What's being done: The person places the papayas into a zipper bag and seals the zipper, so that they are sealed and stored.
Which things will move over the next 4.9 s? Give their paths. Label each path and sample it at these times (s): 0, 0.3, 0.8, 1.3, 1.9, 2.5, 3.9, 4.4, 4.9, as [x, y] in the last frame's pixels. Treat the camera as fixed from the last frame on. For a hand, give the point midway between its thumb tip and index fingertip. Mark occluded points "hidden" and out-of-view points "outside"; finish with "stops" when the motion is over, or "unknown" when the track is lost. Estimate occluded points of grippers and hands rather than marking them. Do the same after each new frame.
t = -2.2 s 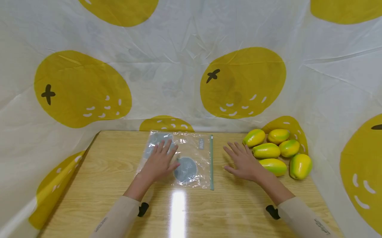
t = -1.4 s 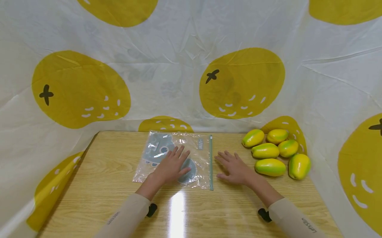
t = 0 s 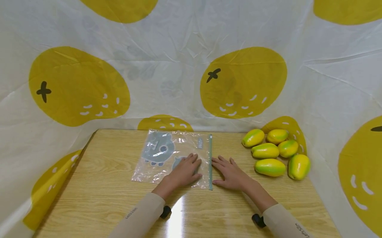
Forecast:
left hand: [205, 168] [206, 170] [206, 170] [207, 169] [210, 168] [210, 167] [203, 162] [199, 159] [200, 162]

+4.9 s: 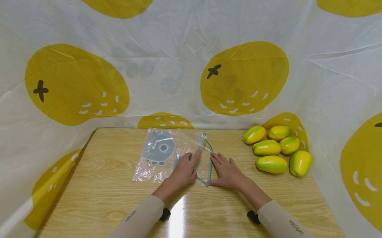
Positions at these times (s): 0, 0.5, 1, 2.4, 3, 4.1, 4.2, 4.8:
left hand: [200, 160] [199, 160] [201, 160] [206, 163] [208, 165] [206, 166] [205, 166] [201, 166]
right hand: [213, 169] [213, 170] [213, 169] [214, 157] stops

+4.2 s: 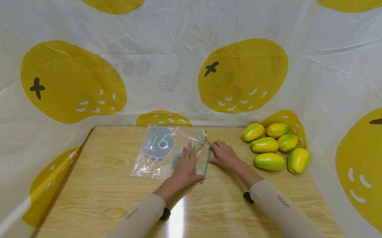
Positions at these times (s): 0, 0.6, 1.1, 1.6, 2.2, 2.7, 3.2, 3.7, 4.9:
yellow-green papaya: [269, 161] [269, 161] [269, 161] [269, 161] [269, 161] [269, 161] [269, 161] [269, 162] [263, 155]
left hand: [204, 164] [199, 163] [197, 162] stops
right hand: [213, 155] [213, 156] [213, 157] [213, 156] [214, 156] [234, 151] [272, 154] [277, 163] [271, 156]

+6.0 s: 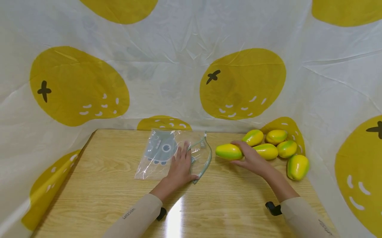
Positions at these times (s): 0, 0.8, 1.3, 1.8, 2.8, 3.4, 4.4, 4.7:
yellow-green papaya: [230, 152] [209, 152] [204, 152] [205, 152] [195, 149] [192, 147] stops
right hand: [236, 153] [216, 153] [212, 153] [213, 153] [209, 152] [206, 151] [235, 153] [253, 151]

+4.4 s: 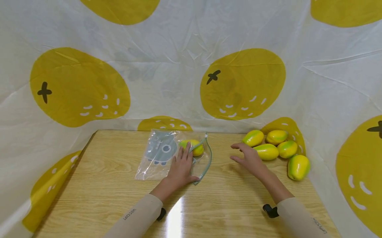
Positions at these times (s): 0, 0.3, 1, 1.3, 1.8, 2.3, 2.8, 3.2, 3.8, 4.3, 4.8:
yellow-green papaya: [266, 152] [266, 152] [266, 152] [263, 153] [263, 154] [262, 155] [253, 157] [239, 157] [220, 153] [214, 152] [210, 152]
right hand: [236, 153] [254, 151] [269, 152] [270, 152] [271, 153] [270, 155] [260, 158] [246, 157] [227, 154] [222, 152] [218, 153]

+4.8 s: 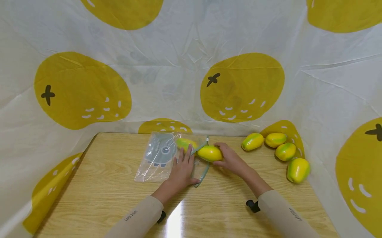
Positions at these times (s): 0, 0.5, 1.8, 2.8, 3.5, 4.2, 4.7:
yellow-green papaya: [210, 154] [206, 157] [203, 157] [195, 150] stops
right hand: [218, 155] [214, 157] [213, 158] [210, 154] [219, 154] [255, 140] [260, 140]

